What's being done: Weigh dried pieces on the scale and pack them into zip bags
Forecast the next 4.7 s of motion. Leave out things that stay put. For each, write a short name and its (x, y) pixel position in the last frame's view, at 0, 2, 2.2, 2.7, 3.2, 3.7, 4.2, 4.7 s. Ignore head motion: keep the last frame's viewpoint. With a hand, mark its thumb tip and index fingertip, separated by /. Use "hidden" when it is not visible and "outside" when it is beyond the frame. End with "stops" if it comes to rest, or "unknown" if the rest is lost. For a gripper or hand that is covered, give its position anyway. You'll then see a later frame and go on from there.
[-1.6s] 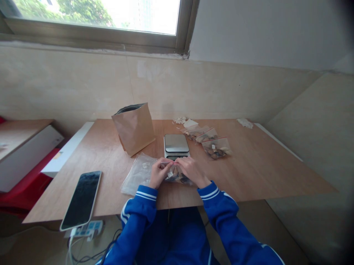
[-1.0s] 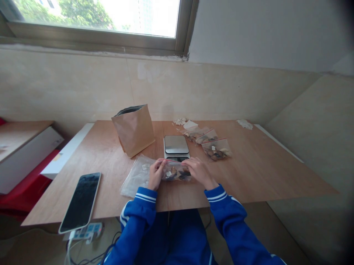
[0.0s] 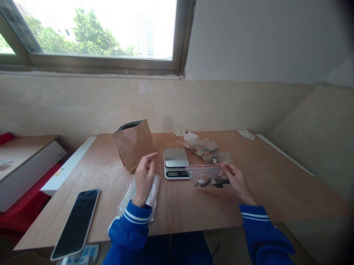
filled clear zip bag: (208, 177) (219, 172) stops
brown paper pouch: (134, 145) (148, 160) (147, 159) (146, 159) (147, 157) stops
bunch of dried pieces: hidden hidden hidden (154, 180) (158, 172) (187, 165) (177, 158) (177, 158)
left hand: (154, 160)/(157, 155) (146, 175)/(148, 171) (143, 172)/(144, 168) (142, 170)/(142, 165) (147, 165)/(147, 161) (144, 163)/(144, 160) stops
right hand: (221, 165)/(217, 166) (144, 164)/(142, 163) (149, 172)/(145, 167) (156, 175)/(150, 170) (157, 170)/(152, 163) (185, 160)/(182, 155) (183, 155)/(178, 152) unknown

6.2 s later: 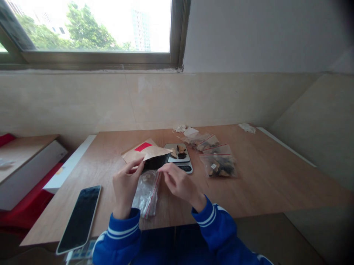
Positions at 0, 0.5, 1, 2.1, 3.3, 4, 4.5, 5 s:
left hand: (144, 163)/(143, 159) (145, 171)/(145, 166) (144, 171)/(143, 165) (138, 164)/(136, 160) (136, 166)/(133, 162) stops
right hand: (167, 172)/(158, 170) (134, 186)/(134, 185) (133, 166)/(132, 161) (178, 161)/(176, 155) (185, 144)/(184, 143) (173, 149)/(171, 147) (180, 141)/(178, 138) (178, 142)/(177, 138)

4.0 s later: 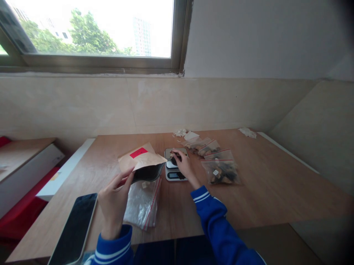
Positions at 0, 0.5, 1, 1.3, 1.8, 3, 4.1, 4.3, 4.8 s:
brown paper pouch: (142, 160) (142, 160) (142, 159) (141, 160) (142, 160) (142, 160) (130, 147) stops
left hand: (133, 173)/(131, 169) (135, 173)/(133, 168) (133, 173)/(131, 168) (134, 173)/(132, 168) (133, 173)/(131, 169) (133, 172)/(131, 168) (106, 163)/(109, 159) (132, 173)/(130, 174) (153, 193)/(151, 200)
right hand: (174, 154)/(171, 152) (181, 146)/(178, 142) (179, 147)/(177, 142) (187, 146)/(187, 147) (191, 152)/(188, 152) (189, 166)/(185, 164) (196, 186)/(189, 186) (196, 186)/(189, 185) (191, 187)/(185, 187)

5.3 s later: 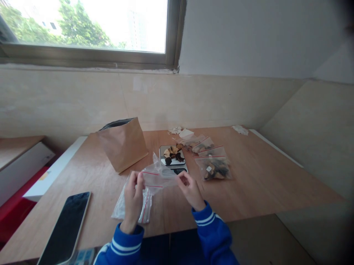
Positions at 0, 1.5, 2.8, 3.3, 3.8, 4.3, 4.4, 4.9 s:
clear zip bag with red seal: (159, 177) hidden (149, 171) stops
bunch of dried pieces: (173, 154) (173, 154) (173, 151) (152, 159) (148, 169) stops
right hand: (173, 176)/(176, 183) (156, 159)/(154, 153) (170, 151)/(167, 151) (149, 157)/(147, 158) (143, 163)/(144, 157) (143, 155)/(143, 154) (142, 157)/(142, 153) (163, 146)/(162, 140)

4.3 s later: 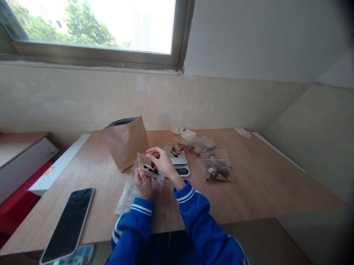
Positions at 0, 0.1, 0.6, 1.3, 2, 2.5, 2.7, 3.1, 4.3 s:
right hand: (147, 154)/(146, 153) (145, 156)/(145, 152) (166, 146)/(165, 140) (180, 153)/(175, 147) (154, 158)/(153, 155) (152, 155)/(154, 149) (147, 158)/(151, 155) (149, 162)/(148, 160) (159, 151)/(156, 147)

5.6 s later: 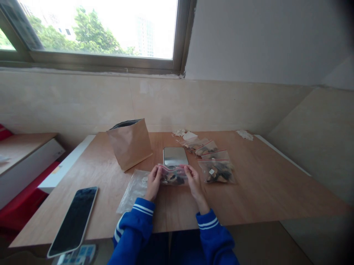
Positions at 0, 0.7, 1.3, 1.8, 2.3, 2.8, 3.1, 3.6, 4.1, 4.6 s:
bunch of dried pieces: (173, 178) (173, 186) (174, 182) (174, 184) (175, 185) stops
right hand: (186, 166)/(180, 166) (191, 171)/(183, 171) (188, 172)/(188, 170) (192, 171)/(188, 170) (192, 170)/(190, 171) (189, 171)/(189, 173) (194, 171)/(190, 171) (194, 172)/(192, 171) (196, 172)/(192, 172) (189, 172)/(188, 172)

